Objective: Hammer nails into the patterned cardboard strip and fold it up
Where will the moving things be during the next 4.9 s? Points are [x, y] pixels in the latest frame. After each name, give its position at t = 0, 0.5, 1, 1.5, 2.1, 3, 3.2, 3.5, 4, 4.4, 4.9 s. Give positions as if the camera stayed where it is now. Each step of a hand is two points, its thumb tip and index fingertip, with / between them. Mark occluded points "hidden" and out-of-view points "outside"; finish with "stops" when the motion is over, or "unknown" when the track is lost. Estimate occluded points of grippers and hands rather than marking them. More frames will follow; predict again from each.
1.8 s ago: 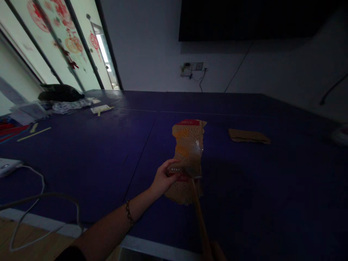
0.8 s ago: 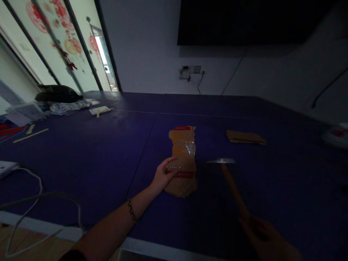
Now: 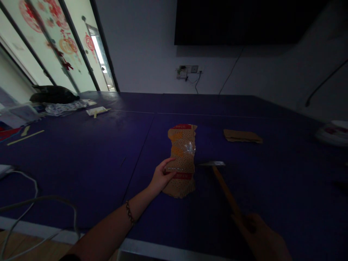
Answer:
wooden-handled hammer: [231, 199] [230, 199] [235, 192] [234, 189] [239, 195] stops
small metal nail: [123, 160] [123, 160] [123, 160] [123, 160] [123, 160] hidden hidden hidden [161, 155] [179, 166] [181, 170]
left hand: [178, 173]/[175, 160] [177, 173]/[175, 160] [177, 173]/[174, 160] [177, 174]/[174, 160] [176, 173]/[173, 159] [125, 164]/[122, 164] [124, 164]/[122, 165] [127, 159]/[126, 163] [162, 161]/[163, 159] [177, 169]/[179, 170] [179, 171]/[181, 171]
right hand: [236, 215]/[240, 225] [234, 213]/[240, 224] [237, 202]/[242, 213] [235, 197]/[241, 205] [193, 169]/[189, 168] [196, 171]/[193, 173] [195, 172]/[193, 175] [195, 172]/[192, 174] [195, 172]/[191, 173] [194, 172]/[191, 174] [192, 174]/[189, 176]

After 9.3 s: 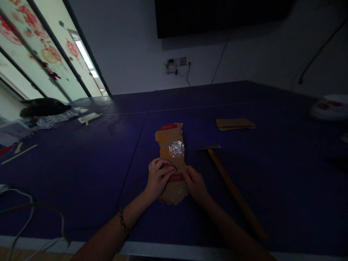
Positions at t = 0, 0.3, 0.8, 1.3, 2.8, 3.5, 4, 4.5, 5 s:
left hand: [173, 171]/[176, 171] [173, 171]/[176, 171] [173, 171]/[176, 171] [173, 171]/[176, 171] [164, 165]/[164, 167] [167, 167]/[167, 169] stops

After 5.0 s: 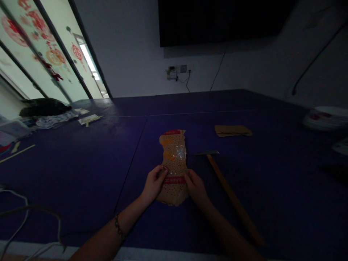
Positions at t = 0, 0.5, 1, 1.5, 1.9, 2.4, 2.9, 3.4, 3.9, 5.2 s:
wooden-handled hammer: [229, 190] [229, 191] [223, 203] [215, 199] [205, 171] [207, 174] [208, 174] [209, 175] [204, 176] [203, 176]
patterned cardboard strip with red tape: [174, 167] [175, 170] [174, 169] [177, 171] [181, 174] [187, 176] [188, 177] [189, 178] [185, 180] [184, 181]
small metal nail: [166, 170] [166, 170] [164, 170] [166, 174] [169, 177] [164, 175] [160, 169] [157, 167] [175, 175] hidden
left hand: [168, 171]/[168, 175] [167, 172]/[168, 175] [167, 172]/[168, 174] [170, 175]/[170, 178] [173, 179]/[172, 179] [168, 172]/[164, 174] [165, 170]/[161, 165] [161, 166]/[161, 164] [175, 174]/[178, 172] [190, 189]/[191, 190]
right hand: [184, 174]/[181, 176] [232, 201]/[235, 202] [222, 241]/[222, 239] [204, 221]/[206, 228] [190, 176]/[198, 181] [195, 178]/[198, 179] unknown

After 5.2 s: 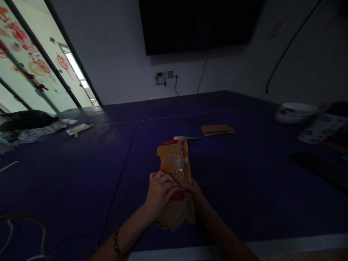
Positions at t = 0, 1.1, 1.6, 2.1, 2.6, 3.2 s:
wooden-handled hammer: [188, 174] [194, 171] [192, 173] [181, 172] stops
patterned cardboard strip with red tape: [173, 181] [162, 167] stops
left hand: [179, 188]/[180, 189] [166, 176]/[168, 175] [169, 178]/[171, 178] [168, 176]/[170, 176] [168, 176]/[170, 174] [168, 177]/[169, 177]
right hand: [180, 185]/[176, 177] [186, 176]/[188, 182] [184, 181]/[185, 180] [176, 178]/[177, 180] [175, 179]/[176, 181] [175, 180]/[174, 180]

